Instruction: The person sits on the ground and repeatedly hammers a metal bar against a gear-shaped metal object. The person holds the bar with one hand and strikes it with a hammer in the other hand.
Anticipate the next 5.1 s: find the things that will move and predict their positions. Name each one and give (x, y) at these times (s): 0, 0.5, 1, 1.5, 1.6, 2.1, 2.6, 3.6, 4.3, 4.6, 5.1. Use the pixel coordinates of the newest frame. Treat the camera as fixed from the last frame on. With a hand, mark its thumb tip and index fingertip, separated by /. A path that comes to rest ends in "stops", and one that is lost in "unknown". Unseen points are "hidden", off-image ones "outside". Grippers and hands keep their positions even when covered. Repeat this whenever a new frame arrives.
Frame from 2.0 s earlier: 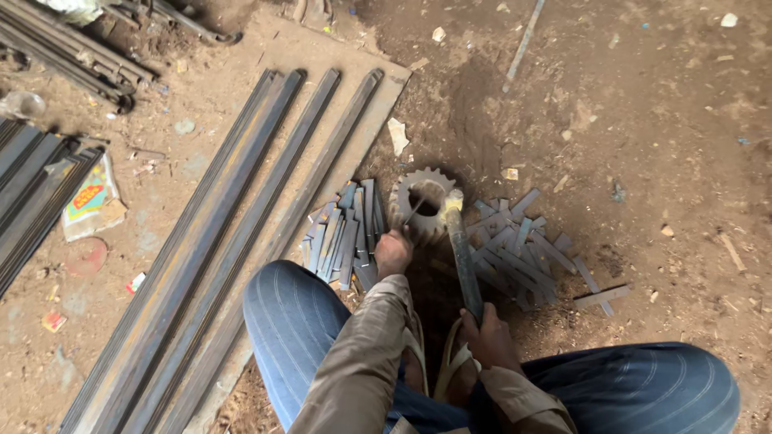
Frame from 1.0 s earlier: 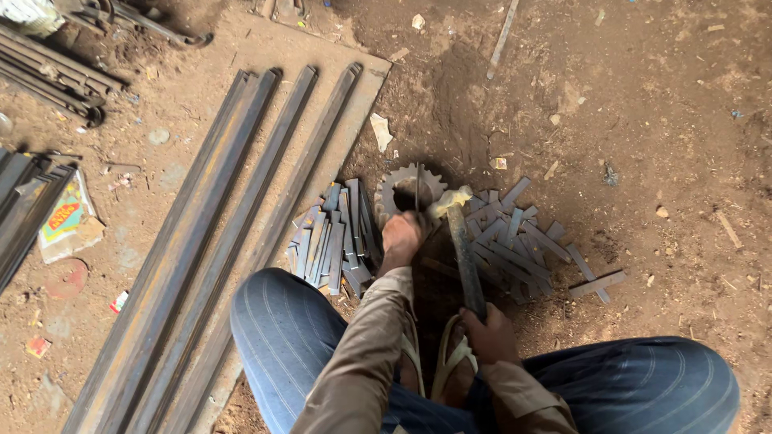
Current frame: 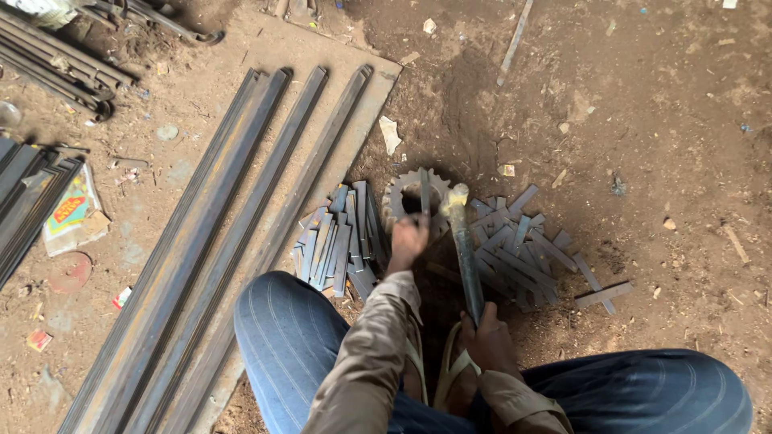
ball-peen hammer: (464, 250) (468, 253) (460, 245) (460, 242) (448, 243) (462, 248) (460, 247) (462, 249) (457, 243) (458, 245) (450, 244)
short flat metal strip: (425, 197) (419, 194) (423, 195) (423, 199) (422, 205) (424, 199) (411, 217) (427, 208) hidden hidden hidden
short flat metal strip: hidden hidden hidden hidden hidden hidden hidden hidden (352, 214) (346, 224) (395, 202)
left hand: (424, 214)/(417, 219) (416, 224)/(414, 231) (420, 226)/(414, 237) (414, 227)/(411, 237) (415, 229)/(408, 237) (411, 232)/(409, 224) (424, 210)/(430, 216) (439, 210)/(440, 208) (327, 275)/(321, 278) (355, 238)/(351, 240) (394, 221)/(377, 238)
right hand: (463, 316)/(479, 316) (467, 311)/(476, 321) (463, 307)/(477, 313) (464, 307)/(480, 284) (458, 299)/(473, 277) (466, 302)/(485, 286) (460, 299)/(478, 284) (459, 301)/(472, 289) (455, 294)/(469, 286) (453, 294)/(465, 290) (450, 301)/(460, 285)

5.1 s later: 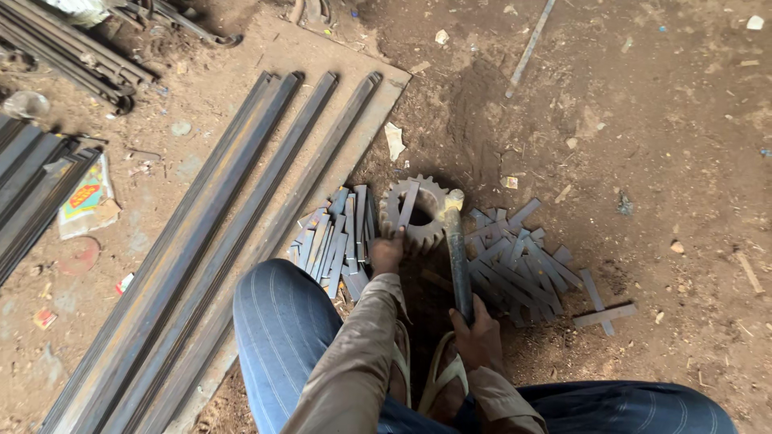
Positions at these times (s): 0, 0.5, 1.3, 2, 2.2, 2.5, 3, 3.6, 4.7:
ball-peen hammer: (457, 253) (439, 251) (478, 249) (466, 255) (465, 252) (466, 252) (466, 252) (461, 254) (463, 226)
short flat metal strip: (408, 209) (417, 224) (420, 217) (446, 193) (434, 200) (421, 207) (418, 204) (415, 206) (424, 216)
left hand: (405, 227)/(387, 243) (413, 237)/(406, 255) (415, 234)/(406, 246) (402, 206)/(422, 208) (430, 211)/(439, 212) (410, 203)/(425, 206) (406, 208)/(418, 209) (410, 223)/(416, 222) (423, 235)/(423, 250)
right hand: (452, 310)/(463, 296) (446, 309)/(459, 292) (474, 298)/(493, 288) (463, 304)/(487, 295) (460, 304)/(481, 293) (462, 305)/(480, 294) (462, 304)/(480, 292) (455, 308)/(469, 301) (450, 289)/(466, 268)

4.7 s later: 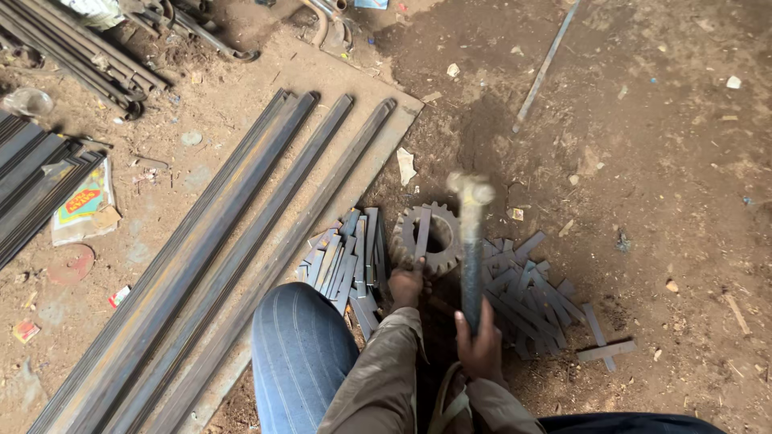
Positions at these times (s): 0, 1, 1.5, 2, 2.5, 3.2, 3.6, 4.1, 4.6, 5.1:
ball-peen hammer: (470, 251) (483, 277) (472, 274) (551, 293) (521, 247) (487, 274) (483, 277) stops
left hand: (424, 257)/(423, 272) (431, 247)/(422, 253) (424, 235)/(425, 247) (428, 253)/(421, 265) (428, 256)/(422, 265) (431, 272)/(427, 281) (434, 251)/(443, 264) (440, 238)/(441, 243) (420, 228)/(435, 226) (424, 235)/(439, 238)
right hand: (459, 313)/(472, 293) (477, 329)/(494, 312) (469, 332)/(487, 322) (494, 346)/(502, 338) (493, 317)/(500, 319) (482, 322)/(492, 335) (477, 329)/(491, 338) (474, 332)/(485, 344) stops

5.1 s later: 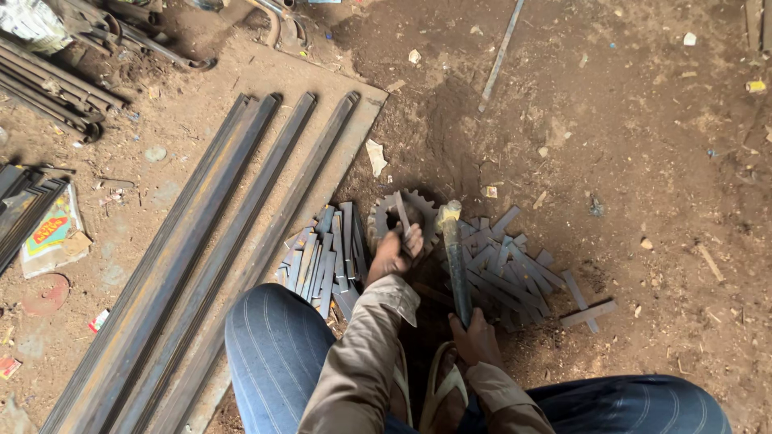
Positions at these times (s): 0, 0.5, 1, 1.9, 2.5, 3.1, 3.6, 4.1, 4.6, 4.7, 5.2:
ball-peen hammer: (456, 262) (457, 264) (436, 245) (448, 256) (447, 262) (421, 234) (436, 239) (417, 241) (439, 259) (443, 259) (446, 259)
short flat metal strip: (403, 217) (403, 220) (409, 224) (397, 221) (402, 211) (399, 210) (399, 226) (396, 225) (390, 219) (396, 215) (380, 218)
left hand: (398, 223)/(413, 225) (403, 240)/(406, 247) (408, 245)/(395, 254) (393, 230)/(399, 238) (399, 234)/(398, 241) (399, 237)/(394, 244) (401, 250)/(396, 257) (398, 249)/(393, 252) (401, 238)/(393, 249) (398, 234)/(401, 247) (392, 215)/(404, 232)
right hand: (451, 315)/(465, 325) (445, 314)/(461, 320) (439, 311)/(450, 312) (445, 310)/(457, 323) (444, 317)/(456, 330) (434, 299)/(448, 305) (449, 309)/(458, 305) (436, 300)/(446, 307) (443, 312)/(459, 319) (444, 310)/(460, 317) (442, 309)/(460, 310)

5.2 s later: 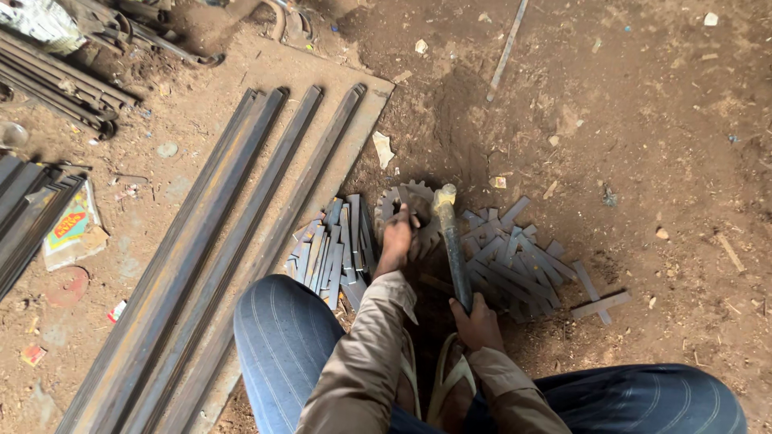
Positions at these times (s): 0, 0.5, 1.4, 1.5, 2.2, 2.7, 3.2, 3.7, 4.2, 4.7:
ball-peen hammer: (454, 248) (451, 246) (486, 242) (486, 244) (446, 277) (446, 277) (446, 277) (426, 243) (453, 268) (449, 265)
short flat metal strip: (391, 209) (402, 203) (407, 213) (405, 210) (419, 230) (409, 273) (397, 227) (396, 214) (393, 210) (416, 207)
left hand: (402, 205)/(415, 223) (395, 233)/(387, 241) (405, 231)/(393, 234) (402, 233)/(386, 246) (394, 223)/(401, 215) (415, 231)/(398, 225) (395, 237)/(396, 237) (395, 228)/(401, 229) (395, 229)/(399, 241) (415, 234)/(392, 243)
right hand: (452, 300)/(470, 302) (451, 298)/(462, 304) (474, 290)/(489, 299) (475, 293)/(492, 296) (452, 280)/(476, 254) (423, 284)/(414, 280) (413, 254)/(416, 255) (394, 289)/(415, 302) (448, 316)/(459, 329) (461, 314)/(464, 306)

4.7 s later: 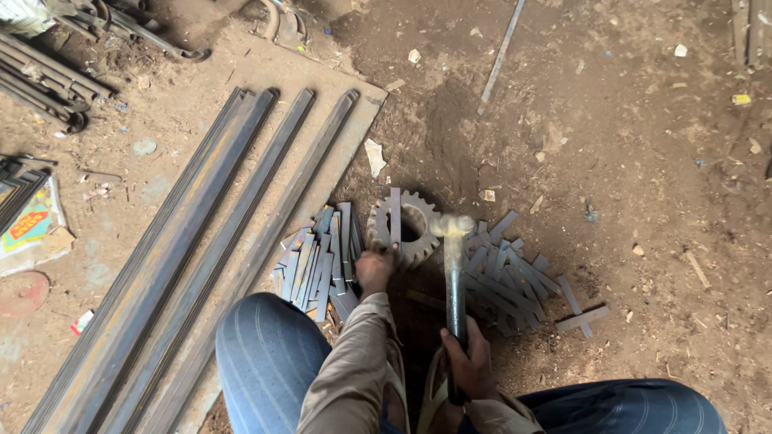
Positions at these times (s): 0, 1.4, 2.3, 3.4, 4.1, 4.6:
ball-peen hammer: (455, 295) (437, 282) (452, 290) (478, 270) (508, 303) (517, 302)
short flat metal strip: (396, 218) (400, 232) (394, 227) (400, 214) (478, 209) hidden
left hand: (395, 245)/(372, 254) (398, 252)/(399, 258) (411, 218)/(416, 230) (397, 247)/(390, 259) (428, 242)/(432, 234) (375, 257)/(370, 256)
right hand: (443, 327)/(445, 319) (432, 319)/(439, 314) (452, 319)/(450, 350) (439, 311)/(453, 316) (425, 304)/(440, 308) (427, 294)/(441, 301)

